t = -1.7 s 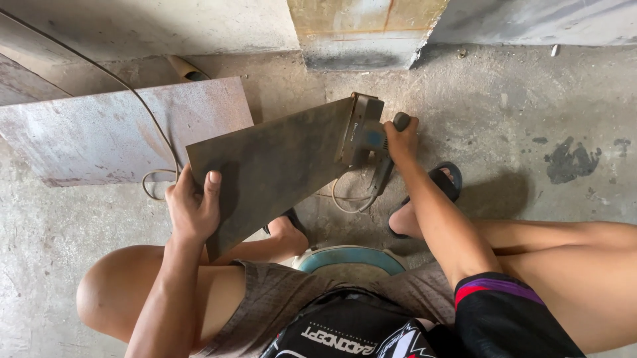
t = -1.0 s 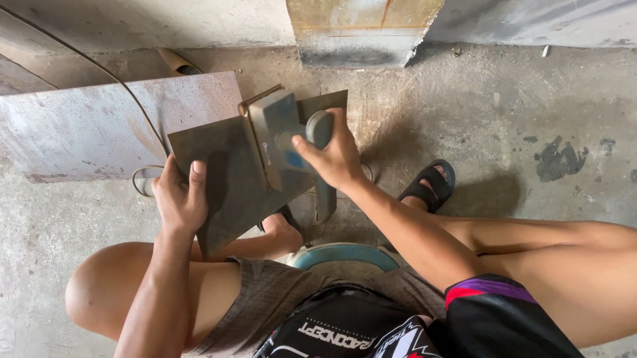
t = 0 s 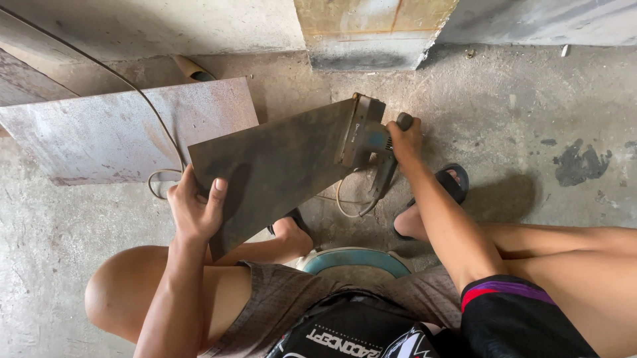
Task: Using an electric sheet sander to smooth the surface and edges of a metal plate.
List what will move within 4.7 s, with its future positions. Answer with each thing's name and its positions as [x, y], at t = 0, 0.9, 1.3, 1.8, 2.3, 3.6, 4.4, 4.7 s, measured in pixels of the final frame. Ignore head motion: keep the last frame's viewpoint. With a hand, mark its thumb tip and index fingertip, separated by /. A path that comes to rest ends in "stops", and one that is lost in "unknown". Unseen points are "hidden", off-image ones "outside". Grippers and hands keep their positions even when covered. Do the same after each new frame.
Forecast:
corded electric sheet sander: [370, 137] [262, 180] [339, 139] [384, 122] [350, 156] [372, 151] [368, 153] [384, 133]
left hand: [222, 181]/[211, 188] [192, 198]/[208, 176] [211, 197]/[213, 182] [239, 205]/[222, 195] [227, 187]/[212, 182] [234, 196]/[215, 193] [235, 193]/[216, 190] [248, 199]/[226, 188]
right hand: [383, 125]/[400, 125] [275, 192]/[297, 159] [350, 120]/[371, 115] [403, 104]/[424, 103] [365, 143]/[378, 141] [391, 137]/[403, 140] [387, 141]/[402, 142] [403, 121]/[415, 124]

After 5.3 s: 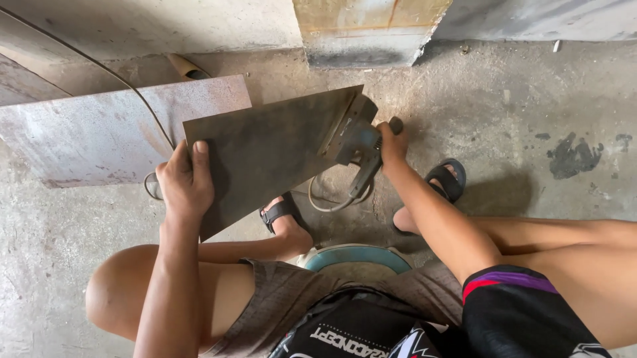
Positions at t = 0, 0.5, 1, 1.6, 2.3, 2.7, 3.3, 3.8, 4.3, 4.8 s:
dark rectangular metal plate: [269, 154] [256, 138] [255, 146] [256, 154] stops
corded electric sheet sander: [359, 137] [326, 161] [344, 115] [344, 117] [330, 122] [320, 150] [304, 162] [296, 156] [304, 143] [305, 145]
left hand: [198, 145]/[199, 169] [185, 116]/[178, 141] [193, 131]/[184, 156] [194, 144]/[189, 169] [195, 148]/[189, 168] [194, 145]/[189, 168] [193, 146]/[186, 167] [200, 146]/[191, 168] stops
right hand: [373, 125]/[385, 126] [334, 152]/[351, 147] [359, 99]/[376, 98] [357, 101]/[375, 98] [334, 105]/[361, 97] [327, 144]/[345, 129] [311, 163]/[326, 139] [306, 160]/[322, 137] [313, 141]/[330, 121] [313, 144]/[330, 122]

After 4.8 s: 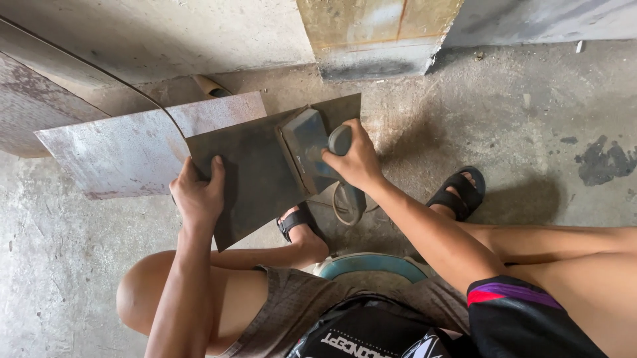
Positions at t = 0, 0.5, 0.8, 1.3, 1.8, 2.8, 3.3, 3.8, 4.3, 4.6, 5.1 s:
dark rectangular metal plate: [272, 165] [270, 166] [271, 164] [270, 166] [275, 165] [270, 163] [274, 163] [272, 166] [279, 170] [283, 171] [285, 171]
corded electric sheet sander: [316, 155] [313, 173] [314, 156] [313, 176] [319, 150] [307, 168] [337, 141] [331, 149] [373, 137] [377, 143] [379, 143]
left hand: [219, 157]/[209, 177] [214, 159]/[205, 178] [222, 155]/[211, 173] [215, 158]/[207, 178] [228, 152]/[215, 173] [225, 148]/[212, 168] [234, 154]/[217, 174] [225, 156]/[214, 179] [220, 166]/[216, 188] [225, 174]/[217, 195] [218, 174]/[216, 197]
right hand: [323, 154]/[339, 132] [319, 172]/[333, 149] [322, 154]/[340, 130] [321, 176]/[335, 153] [328, 145]/[348, 128] [315, 163]/[331, 143] [347, 131]/[363, 115] [337, 136]/[355, 124] [389, 126]/[404, 124] [392, 131]/[408, 129] [393, 128]/[410, 127]

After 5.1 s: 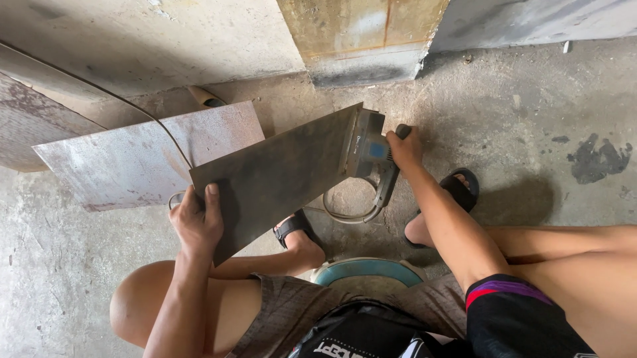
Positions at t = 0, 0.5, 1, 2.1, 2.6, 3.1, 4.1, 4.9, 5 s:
dark rectangular metal plate: [276, 180] [272, 183] [271, 181] [271, 181] [273, 183] [271, 188] [265, 190] stops
corded electric sheet sander: [371, 148] [359, 146] [333, 148] [373, 130] [373, 129] [351, 131] [297, 149] [363, 123] [365, 122]
left hand: [209, 184]/[208, 208] [208, 186]/[211, 209] [205, 184]/[208, 205] [207, 190]/[207, 212] [215, 192]/[211, 216] [212, 190]/[211, 212] [217, 199]/[213, 202] [207, 213]/[204, 219] [209, 213]/[204, 219]
right hand: [384, 134]/[402, 131] [368, 134]/[384, 127] [346, 141]/[360, 126] [386, 121]/[403, 116] [387, 121]/[403, 113] [367, 118]/[381, 107] [313, 143]/[325, 120] [377, 108]/[392, 105] [378, 107]/[394, 104]

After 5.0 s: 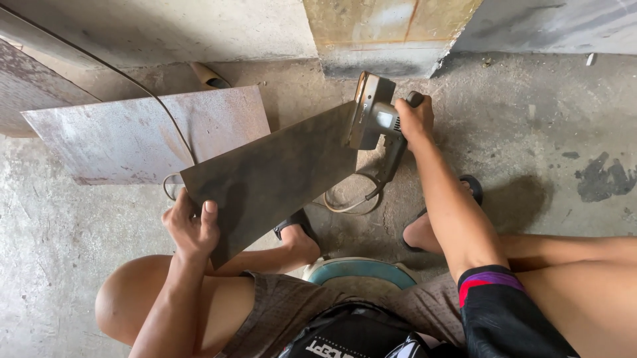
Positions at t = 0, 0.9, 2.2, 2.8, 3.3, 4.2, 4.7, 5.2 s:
corded electric sheet sander: [378, 118] [384, 131] [394, 130] [391, 127] [360, 164] [368, 150] [359, 160] [381, 123]
left hand: [211, 203]/[204, 207] [225, 209]/[210, 209] [231, 214]/[217, 208] [237, 216]/[218, 209] [226, 194]/[212, 196] [235, 204]/[218, 201] [235, 194]/[215, 191] [244, 207]/[223, 194]
right hand: [395, 104]/[411, 101] [398, 123]/[414, 118] [407, 124]/[424, 119] [406, 121]/[424, 114] [377, 152]/[388, 145] [384, 140]/[398, 133] [377, 148]/[390, 144] [400, 116]/[418, 114]

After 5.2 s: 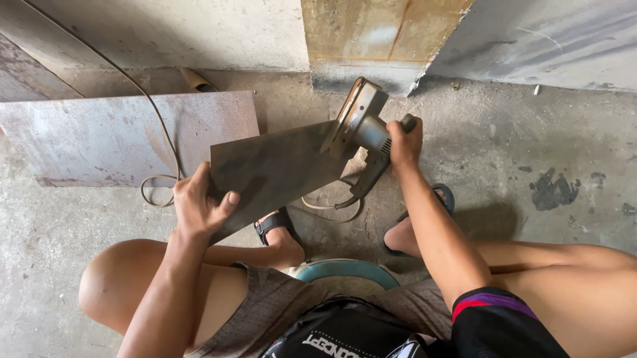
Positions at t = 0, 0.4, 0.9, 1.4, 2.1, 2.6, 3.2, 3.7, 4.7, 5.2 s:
dark rectangular metal plate: [277, 175] [267, 165] [274, 174] [271, 163] [272, 159] [285, 167] [282, 172] [279, 149] [277, 155] [291, 148]
corded electric sheet sander: [365, 130] [323, 177] [351, 135] [333, 156] [323, 173] [361, 129] [358, 129] [317, 173] [323, 154] [335, 134]
left hand: [239, 198]/[217, 187] [213, 172]/[201, 171] [236, 198]/[214, 186] [225, 173]/[208, 169] [225, 151]/[210, 155] [252, 185]/[230, 171] [246, 191]/[224, 178] [241, 132]/[221, 133] [234, 149]/[220, 150] [278, 138]/[250, 128]
right hand: [383, 124]/[398, 124] [339, 167]/[350, 161] [371, 127]/[386, 123] [346, 146]/[360, 140] [339, 163]/[351, 157] [379, 121]/[392, 122] [379, 122]/[392, 122] [336, 161]/[347, 157] [338, 146]/[351, 140] [358, 125]/[373, 121]

